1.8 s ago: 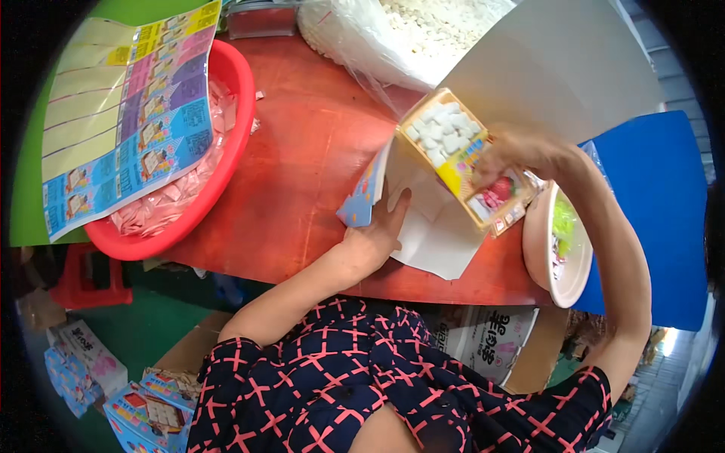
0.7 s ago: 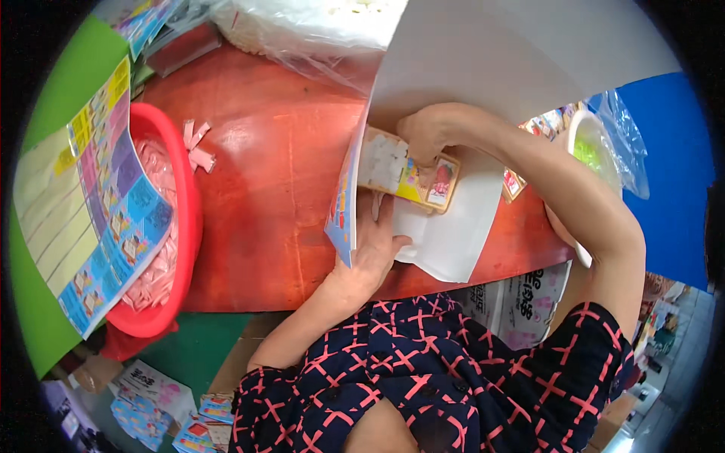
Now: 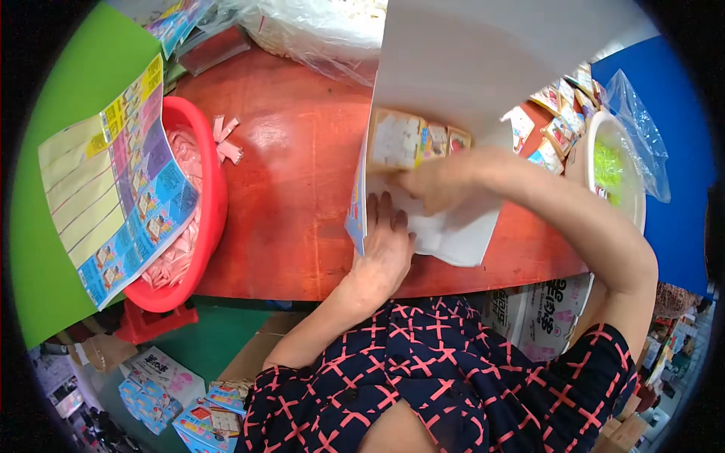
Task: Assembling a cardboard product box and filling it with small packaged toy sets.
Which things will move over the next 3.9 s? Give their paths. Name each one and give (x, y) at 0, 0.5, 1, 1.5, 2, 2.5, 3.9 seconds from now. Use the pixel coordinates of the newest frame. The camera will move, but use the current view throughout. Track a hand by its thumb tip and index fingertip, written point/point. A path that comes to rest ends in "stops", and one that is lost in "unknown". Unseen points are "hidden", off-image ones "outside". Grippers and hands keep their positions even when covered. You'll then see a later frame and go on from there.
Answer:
blue printed cardboard box with white lid: (428, 193) (313, 155) stops
orange toy pack with pink label: hidden (534, 140) (534, 140) (467, 201) (496, 198) (480, 149) (455, 157)
orange toy pack with blue label: hidden (569, 181) (569, 181) (569, 181) (542, 234) (523, 143) (539, 135)
orange toy pack with yellow label: hidden (559, 98) (525, 96) (478, 138) (478, 138) (482, 148) (477, 195)
orange toy pack with blue label: hidden (583, 139) (565, 131) (524, 152) (524, 152) (501, 171) hidden
left hand: (402, 237)/(399, 206) (324, 208)/(329, 186) (419, 249)/(433, 228) (430, 211)/(421, 172) (458, 207)/(443, 169) (469, 154)/(443, 122) (453, 179)/(440, 155)
right hand: (429, 209)/(415, 198) (333, 177)/(318, 162) (513, 117)/(531, 97) (511, 196)/(545, 165) (502, 251)/(539, 224) (503, 156)/(527, 145) (486, 158)/(509, 139)

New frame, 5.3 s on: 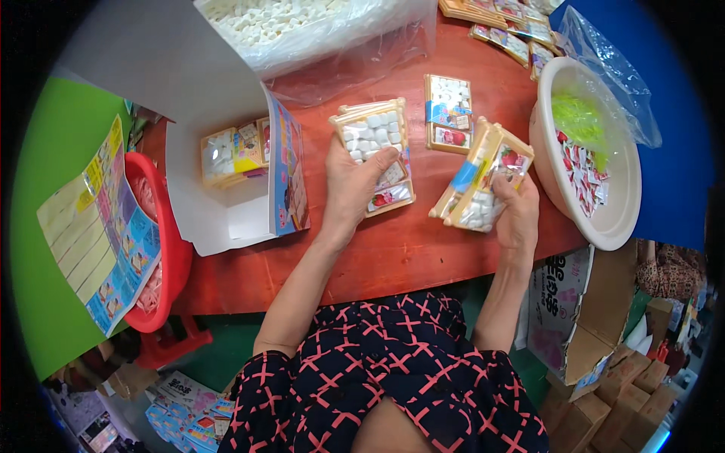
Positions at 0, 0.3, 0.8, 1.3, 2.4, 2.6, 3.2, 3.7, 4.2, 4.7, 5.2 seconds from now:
blue printed cardboard box with white lid: (236, 179) (236, 179) (236, 179) (236, 179) (236, 179) (236, 179) (236, 179) (236, 179) (236, 179) (263, 177) (273, 178)
orange toy pack with pink label: (376, 159) (408, 149) hidden hidden hidden hidden hidden hidden hidden hidden hidden
orange toy pack with blue label: (449, 113) (449, 113) (447, 112) (463, 157) (434, 206) (444, 203) (461, 201) (497, 211) (444, 181) (314, 125) (252, 195)
orange toy pack with yellow label: (494, 181) (502, 173) (394, 149) (391, 149) hidden hidden hidden hidden hidden hidden hidden
left hand: (396, 150)/(379, 129) (418, 127)/(409, 118) (406, 138)/(387, 113) (399, 153)/(357, 118) (432, 222)/(392, 143) (440, 226)/(395, 143) (451, 223)/(402, 139) (468, 238)/(434, 149) (440, 269)/(443, 243) (319, 231)/(311, 220) (330, 235)/(325, 222)
right hand: (488, 175)/(490, 153) (494, 164)/(496, 138) (444, 108)/(461, 95) (458, 176)/(462, 135) (412, 225)/(415, 177) (419, 225)/(421, 183) (433, 221)/(437, 175) (465, 186)/(459, 158) (514, 216)/(496, 187) (294, 166)/(291, 99) (251, 215)/(272, 205)

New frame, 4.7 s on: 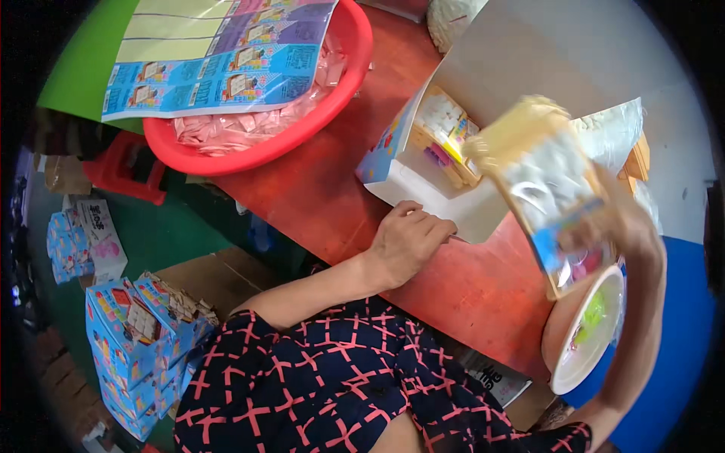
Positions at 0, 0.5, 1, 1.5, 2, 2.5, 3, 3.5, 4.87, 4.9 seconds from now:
blue printed cardboard box with white lid: (436, 164) (433, 169) (461, 212) (462, 199) (462, 199) (463, 195) (416, 166) (419, 115) stops
orange toy pack with blue label: (557, 215) (457, 183) (455, 225) (443, 221) (446, 218) (445, 211) (434, 197) (408, 121) stops
empty orange plastic tray: hidden hidden hidden hidden hidden hidden hidden (590, 167) (558, 183) (558, 184)
left hand: (436, 241)/(442, 229) (442, 251)/(448, 240) (452, 286)/(461, 280) (446, 276)/(464, 246) (428, 260)/(441, 226) (431, 253)/(436, 226) (388, 214)/(403, 188) (395, 261)/(411, 257) (534, 192)/(537, 184) (533, 192)/(536, 185)
right hand: (557, 237)/(539, 171) (448, 199)/(449, 200) (451, 246)/(444, 222) (450, 239)/(448, 216) (451, 222)/(457, 211) (460, 221)/(458, 214) (421, 159)/(414, 142) (593, 171)/(608, 180) (562, 231)/(564, 236) (561, 232)/(566, 236)

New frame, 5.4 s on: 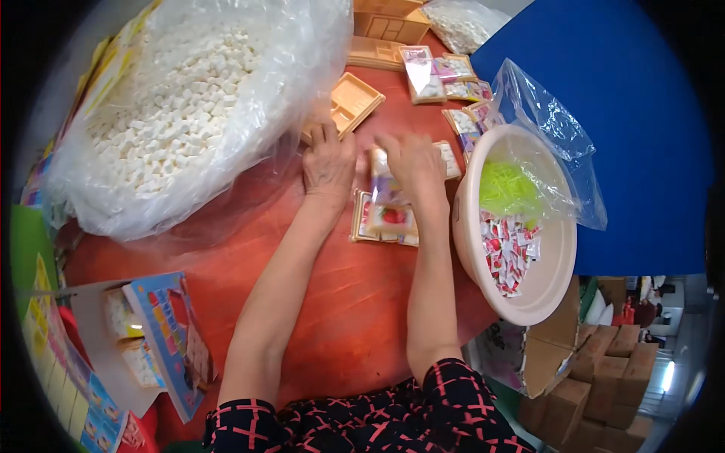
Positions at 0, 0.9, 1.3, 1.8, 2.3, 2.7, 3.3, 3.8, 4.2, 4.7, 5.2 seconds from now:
orange toy pack with purple label: (386, 221) (386, 221) (386, 221) (386, 221) (372, 342) (404, 381) (370, 322) hidden hidden hidden hidden
orange toy pack with purple label: (391, 181) (384, 208) (384, 208) (329, 277) (384, 246) (354, 280) (359, 278) (325, 319) (320, 319) (283, 325) (279, 317)
orange toy pack with blue label: (442, 161) (388, 253) (388, 253) (388, 253) (388, 253) (388, 281) (394, 279) hidden hidden hidden hidden
orange toy pack with purple label: (467, 127) (471, 141) (441, 177) (400, 210) (400, 210) (400, 210) (400, 210) (400, 210) (383, 218) (354, 278) (354, 278)
orange toy pack with pink label: (421, 74) (406, 104) (390, 159) (390, 159) (390, 159) (390, 159) (390, 159) (390, 159) (390, 159) (366, 181) (423, 253)
empty orange plastic tray: (346, 108) (367, 104) (360, 111) (350, 127) stops
left hand: (348, 144)/(344, 143) (365, 137)/(365, 133) (346, 149)/(354, 142) (326, 300)/(301, 254) (364, 280)/(380, 225) (344, 321)/(351, 260) (355, 323)/(335, 253) (336, 345)/(306, 308) (338, 349)/(318, 311) (296, 349)/(285, 314) (295, 345)/(282, 306)
right hand: (394, 137)/(415, 126) (406, 104)/(445, 107) (375, 179)/(407, 158) (440, 281)/(445, 257) (398, 340)/(409, 300) (425, 370)/(419, 332) (383, 314)/(410, 269) (337, 327)/(340, 287) (380, 203)/(401, 166) (384, 183)/(380, 140) (432, 245)/(424, 230)

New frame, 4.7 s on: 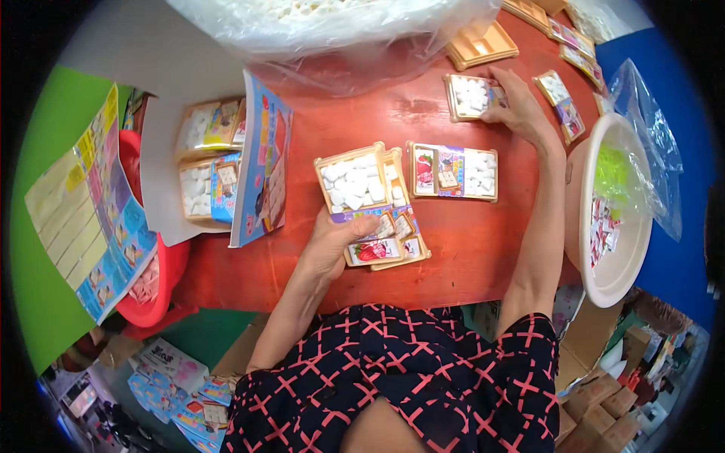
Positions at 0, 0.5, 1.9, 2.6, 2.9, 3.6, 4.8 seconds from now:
blue printed cardboard box with white lid: (217, 161) (217, 161) (217, 161) (217, 161) (217, 161) (217, 161) (302, 164)
orange toy pack with purple label: (358, 206) (362, 190) (388, 208) (456, 237) (494, 207) (528, 205) (315, 99)
orange toy pack with pink label: (478, 97) (520, 171) hidden hidden hidden hidden hidden
left hand: (375, 221)/(370, 189) (384, 207)/(377, 171) (397, 244)/(368, 158) (442, 237)/(403, 158) (468, 245)/(430, 156) (489, 255)/(483, 200) (380, 248)/(374, 200)
right hand: (494, 105)/(500, 66) (532, 164)/(525, 152) (440, 254)/(437, 168) (422, 231)/(426, 199) (447, 220)/(458, 166) (497, 234)/(490, 161) (317, 128)/(314, 113)

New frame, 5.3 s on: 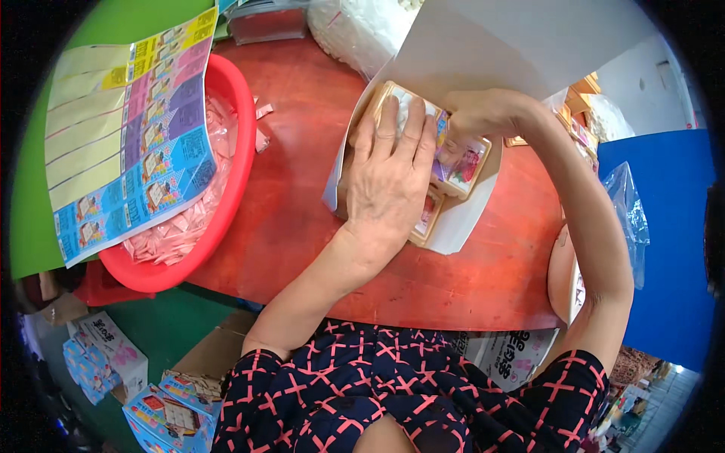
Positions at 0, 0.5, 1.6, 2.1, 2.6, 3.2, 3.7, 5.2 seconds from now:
blue printed cardboard box with white lid: (413, 176) (365, 155) (409, 125) (404, 151) (320, 136) (341, 115) (299, 140) (329, 176)
orange toy pack with purple label: (436, 138) hidden (417, 77) (389, 87) hidden hidden hidden (356, 113)
left hand: (420, 159)/(425, 121) (376, 130)/(372, 90) (393, 186)/(370, 133) (341, 183)/(341, 139) (330, 171)/(327, 161) (405, 103)/(411, 91) (329, 82)/(343, 66) (327, 116)/(328, 88)
right hand: (458, 159)/(441, 136) (367, 139)/(369, 126) (407, 130)/(419, 72) (409, 118)/(418, 86) (339, 117)/(346, 100) (310, 112)/(324, 92) (323, 96)/(326, 89) (569, 127)/(588, 133)

